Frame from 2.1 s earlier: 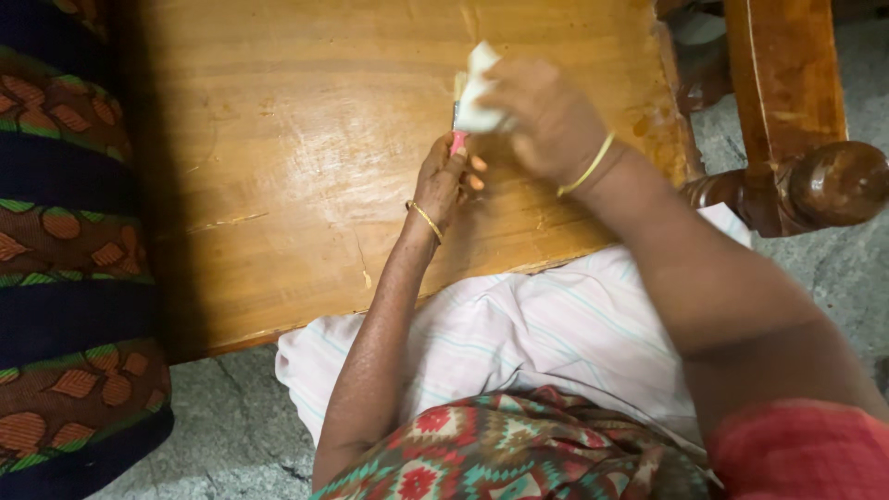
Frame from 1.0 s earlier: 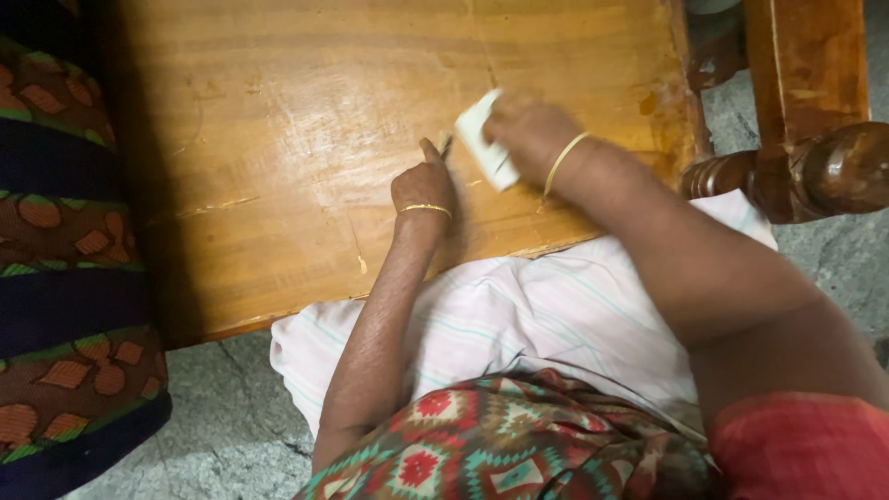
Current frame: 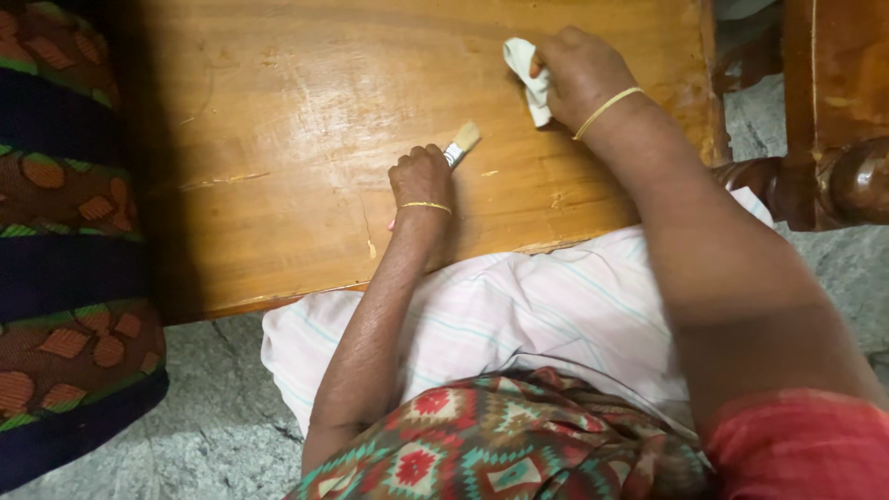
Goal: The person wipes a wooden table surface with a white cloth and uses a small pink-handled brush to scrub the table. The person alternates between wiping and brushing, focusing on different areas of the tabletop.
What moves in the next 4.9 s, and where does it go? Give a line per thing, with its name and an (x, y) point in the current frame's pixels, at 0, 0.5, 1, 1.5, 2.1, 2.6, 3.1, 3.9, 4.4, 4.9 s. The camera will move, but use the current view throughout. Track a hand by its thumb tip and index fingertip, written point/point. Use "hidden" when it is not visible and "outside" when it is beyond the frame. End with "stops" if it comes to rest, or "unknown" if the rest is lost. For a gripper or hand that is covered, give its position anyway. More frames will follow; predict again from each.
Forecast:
white cloth: (529, 79) (526, 78) (472, 201) (596, 61) (517, 151) (545, 69) (577, 7) (589, 63) outside outside
left hand: (434, 164)/(430, 159) (446, 162)/(438, 163) (428, 160)/(415, 130) (435, 179)/(419, 129) (449, 164)/(421, 126) (453, 179)/(425, 121) (458, 164)/(425, 121) (457, 176)/(425, 124) (456, 159)/(423, 120) (455, 154)/(424, 115)
right hand: (550, 77)/(537, 70) (550, 98)/(540, 82) (492, 203)/(477, 197) (603, 112)/(604, 83) (546, 145)/(523, 142) (543, 113)/(540, 78) (585, 48)/(574, 14) (593, 76)/(584, 65) outside outside

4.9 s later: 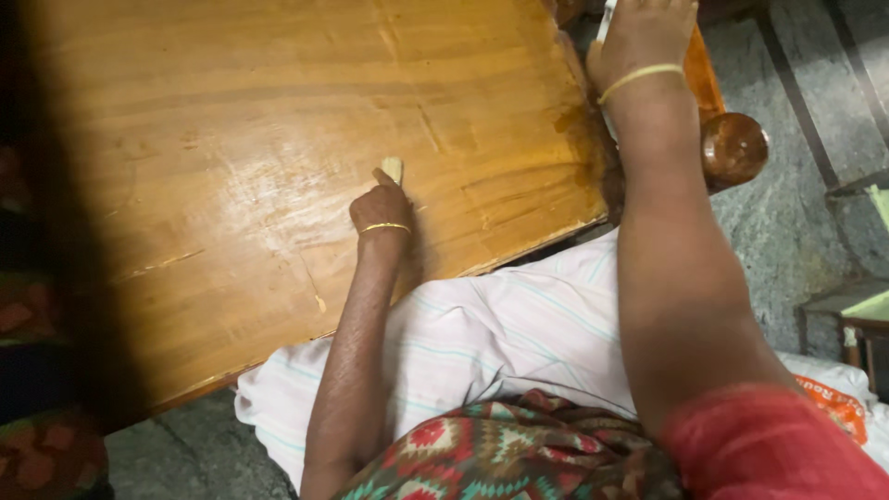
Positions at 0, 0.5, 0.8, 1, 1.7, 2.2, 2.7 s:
white cloth: (608, 19) hidden hidden hidden (662, 132) (610, 187) (808, 163)
small pink-handled brush: (396, 187) (398, 186) (397, 203) (393, 206) (409, 223) stops
left hand: (404, 198)/(371, 167) (409, 202)/(375, 166) (398, 204)/(370, 169) (390, 206)/(364, 172) (388, 261)/(368, 198) (386, 239)/(377, 198) (404, 250)/(387, 210)

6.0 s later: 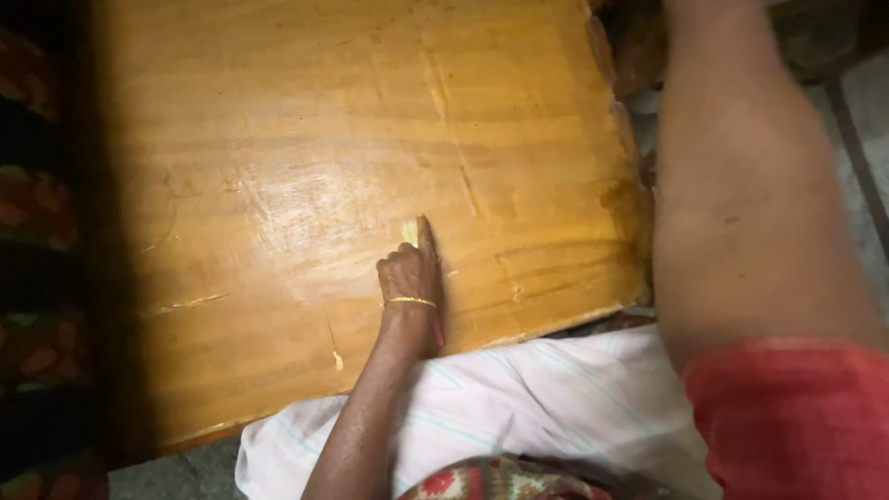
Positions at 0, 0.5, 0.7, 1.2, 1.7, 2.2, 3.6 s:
white cloth: hidden (629, 28) (650, 53) (678, 76) (688, 163) (681, 161) (440, 232)
small pink-handled brush: (414, 250) (401, 257) (401, 254) (408, 283) stops
left hand: (435, 263)/(417, 214) (424, 310)/(415, 220) (419, 274)/(409, 210) (400, 267)/(396, 223) (408, 259)/(388, 226) (404, 279)/(396, 249) (405, 272)/(387, 231)

